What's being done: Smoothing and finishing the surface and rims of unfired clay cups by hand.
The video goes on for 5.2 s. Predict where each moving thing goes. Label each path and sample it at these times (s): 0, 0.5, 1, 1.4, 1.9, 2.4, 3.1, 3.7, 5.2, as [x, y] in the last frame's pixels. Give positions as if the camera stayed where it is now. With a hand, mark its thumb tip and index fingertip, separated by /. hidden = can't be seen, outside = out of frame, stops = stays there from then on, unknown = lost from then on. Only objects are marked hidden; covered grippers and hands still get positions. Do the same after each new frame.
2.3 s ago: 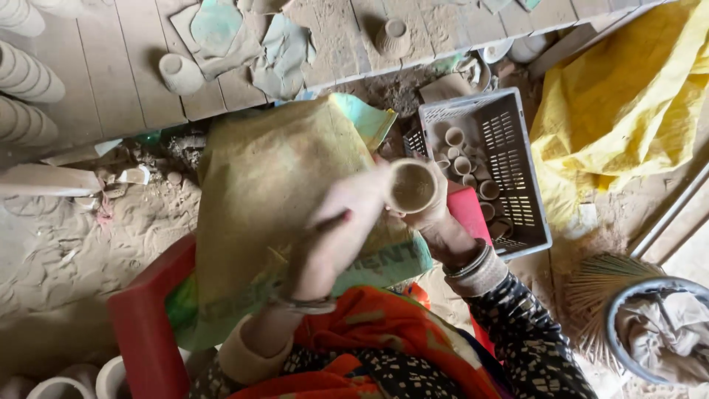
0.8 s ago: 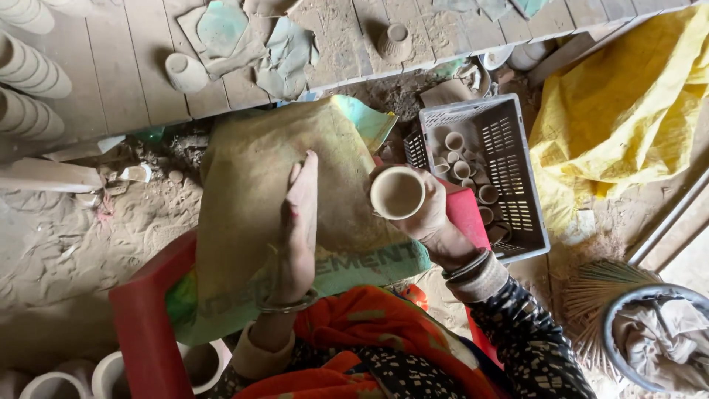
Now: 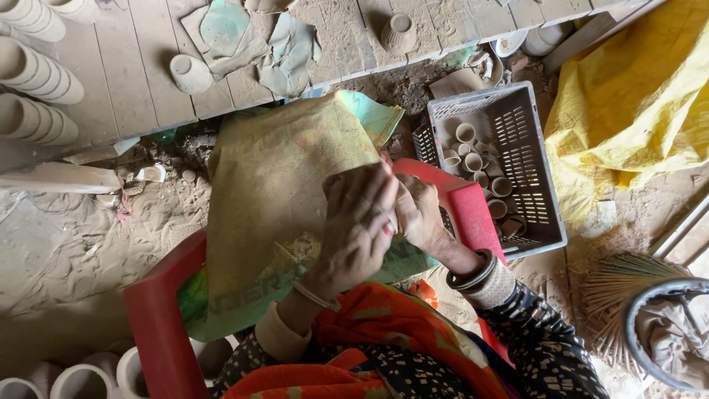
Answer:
small unfired clay cup: [394, 205] [391, 208] [388, 212] [392, 208] [387, 211] [389, 205] [382, 220] [393, 181] [396, 193]
piece of sandpaper: [349, 186] [343, 185] [319, 190] [349, 194] [344, 189] [345, 192] [336, 191] [330, 198] [326, 206]
left hand: [392, 226]/[392, 182] [389, 214]/[377, 165] [306, 179]/[316, 150] [383, 237]/[389, 196] [376, 221]/[380, 185] [375, 226]/[380, 201] [356, 205]/[363, 178] [309, 214]/[317, 192] [308, 223]/[314, 201]
right hand: [393, 185]/[381, 167] [392, 190]/[383, 191] [403, 179]/[371, 193] [396, 192]/[385, 181] [394, 189]/[387, 186] [395, 184]/[388, 187] [380, 212]/[380, 192] [416, 158]/[379, 165] [412, 163]/[377, 170]

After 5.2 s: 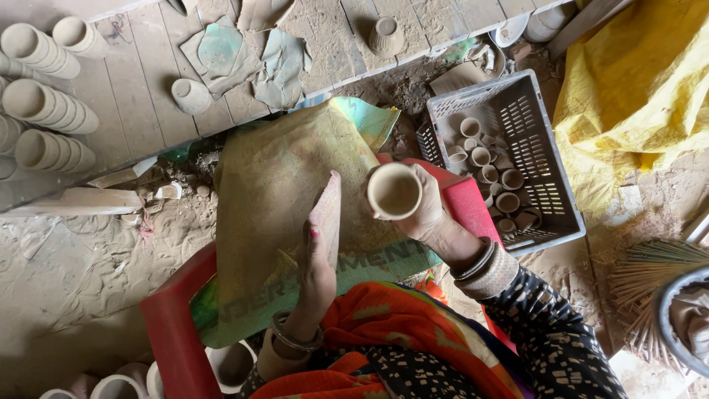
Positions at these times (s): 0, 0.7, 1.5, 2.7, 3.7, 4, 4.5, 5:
small unfired clay cup: [394, 192] [367, 182] [397, 193] [383, 202] [389, 212] [393, 203] [414, 204] [400, 199]
piece of sandpaper: [328, 211] [299, 210] [313, 216] [372, 228] [371, 231] [306, 221] [331, 231] [331, 225]
left hand: [309, 229]/[317, 207] [294, 229]/[297, 211] [314, 240]/[317, 218] [384, 242]/[397, 217] [373, 243]/[395, 224] [309, 238]/[315, 205] [331, 255]/[343, 214] [347, 262]/[338, 210]
right hand: [408, 160]/[374, 170] [398, 169]/[367, 162] [413, 157]/[380, 169] [384, 191]/[376, 191] [383, 200]/[377, 197] [399, 185]/[378, 186] [414, 173]/[390, 200] [411, 162]/[380, 183]

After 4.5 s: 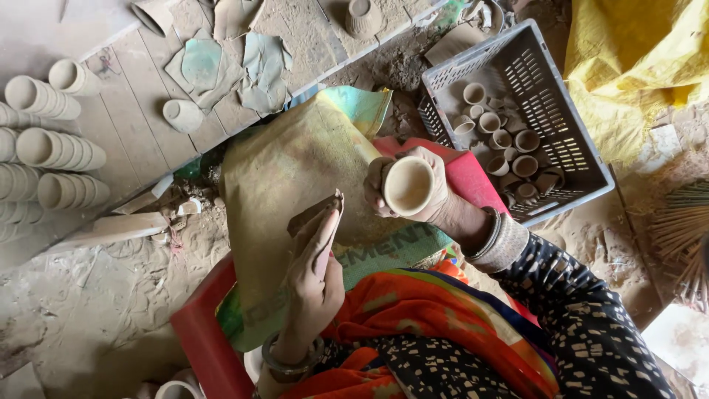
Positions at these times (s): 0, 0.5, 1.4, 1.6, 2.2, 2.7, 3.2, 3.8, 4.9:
small unfired clay cup: [408, 186] [395, 182] [403, 215] [378, 198] [381, 206] [383, 213] hidden hidden [373, 165]
piece of sandpaper: [321, 227] [311, 224] [341, 211] [343, 195] [340, 212] [341, 200] [348, 200] [350, 203] [285, 209]
left hand: [326, 250]/[329, 210] [333, 259]/[316, 209] [407, 259]/[416, 229] [353, 193]/[338, 159] [367, 200]/[339, 160] [350, 197]/[343, 168] [365, 172]/[373, 150] [328, 190]/[331, 158] [286, 216]/[286, 174]
right hand: [404, 154]/[382, 186] [401, 142]/[373, 169] [364, 182]/[349, 180] [369, 190]/[364, 181] [360, 215]/[354, 196] [371, 211]/[355, 203] [362, 213]/[351, 190] [360, 221]/[349, 194] [375, 192]/[361, 156]

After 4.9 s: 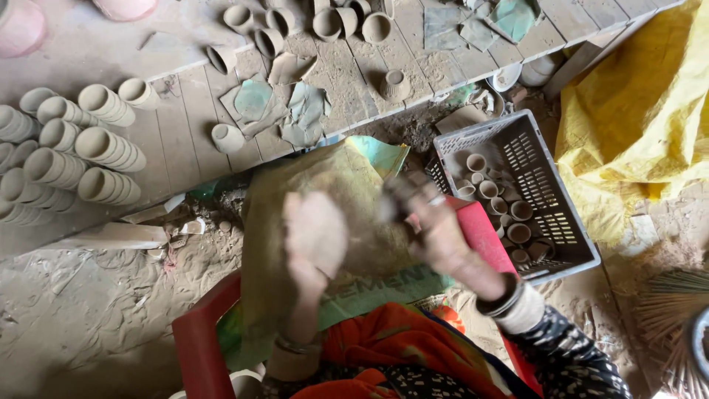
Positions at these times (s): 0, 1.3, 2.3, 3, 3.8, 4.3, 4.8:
small unfired clay cup: [397, 204] [393, 215] [396, 203] [395, 230] [396, 234] [396, 235] [402, 236]
piece of sandpaper: [317, 231] [333, 240] [320, 241] [377, 242] [375, 244] [362, 232] [365, 226]
left hand: [319, 235]/[321, 201] [317, 246]/[320, 218] [313, 247]/[311, 227] [394, 263]/[403, 240] [399, 262]/[406, 244] [392, 258]/[397, 239] [392, 260]/[396, 241]
right hand: [394, 228]/[388, 194] [416, 185]/[375, 203] [411, 175]/[387, 191] [392, 209]/[384, 214] [390, 211]/[385, 225] [394, 208]/[383, 218] [400, 212]/[390, 227]

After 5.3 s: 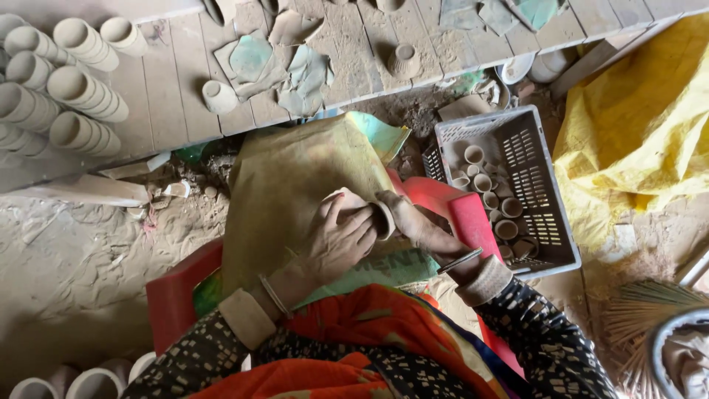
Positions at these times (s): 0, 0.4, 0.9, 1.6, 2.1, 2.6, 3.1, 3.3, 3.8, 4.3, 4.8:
small unfired clay cup: [382, 219] [388, 212] [390, 213] [420, 200] [413, 165] [384, 189] [387, 208] [390, 214] [399, 210] stops
piece of sandpaper: [348, 205] [374, 233] [372, 222] [316, 221] [284, 214] [306, 220] [370, 220] [359, 220] [365, 209] [359, 213] [378, 223]
left hand: [370, 239]/[378, 221] [377, 253]/[383, 253] [385, 239]/[396, 228] [312, 242]/[322, 231] [276, 211]/[287, 200] [283, 210]/[297, 189] [384, 241]/[384, 233] [390, 230]/[394, 210] [396, 232]/[406, 213] [392, 235]/[401, 222] [396, 238]/[409, 220]
right hand: [382, 192]/[378, 204] [389, 198]/[382, 200] [396, 190]/[388, 194] [434, 173]/[406, 191] [405, 183]/[405, 159] [376, 203]/[381, 169] [391, 210]/[383, 193] [388, 206]/[386, 200] [406, 184]/[391, 196] [406, 189]/[393, 205] [409, 189]/[392, 200]

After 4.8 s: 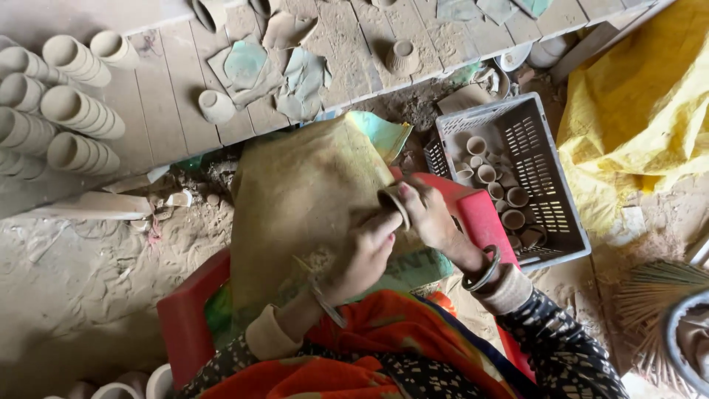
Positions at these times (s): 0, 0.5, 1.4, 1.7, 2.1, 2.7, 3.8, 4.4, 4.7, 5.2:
small unfired clay cup: [395, 207] [398, 202] [397, 221] [399, 218] [398, 187] [376, 207] [426, 191] [410, 198] [401, 209] [407, 204]
piece of sandpaper: [377, 222] [378, 216] [361, 210] [380, 231] [307, 209] [330, 224] [336, 221] [348, 216] [341, 225] [365, 219]
left hand: [396, 236]/[407, 217] [397, 232]/[407, 211] [385, 237]/[393, 219] [403, 249]/[408, 230] [301, 205]/[315, 182] [315, 210]/[341, 194] [319, 218]/[330, 196] [356, 242]/[354, 188] [378, 257]/[366, 208] [398, 239]/[380, 190]
right hand: [406, 185]/[390, 197] [408, 185]/[393, 187] [402, 190]/[386, 203] [406, 192]/[390, 203] [394, 213]/[398, 191] [377, 226]/[377, 187] [437, 163]/[399, 172] [416, 180]/[388, 186] [404, 194]/[384, 192] [403, 198]/[389, 198]

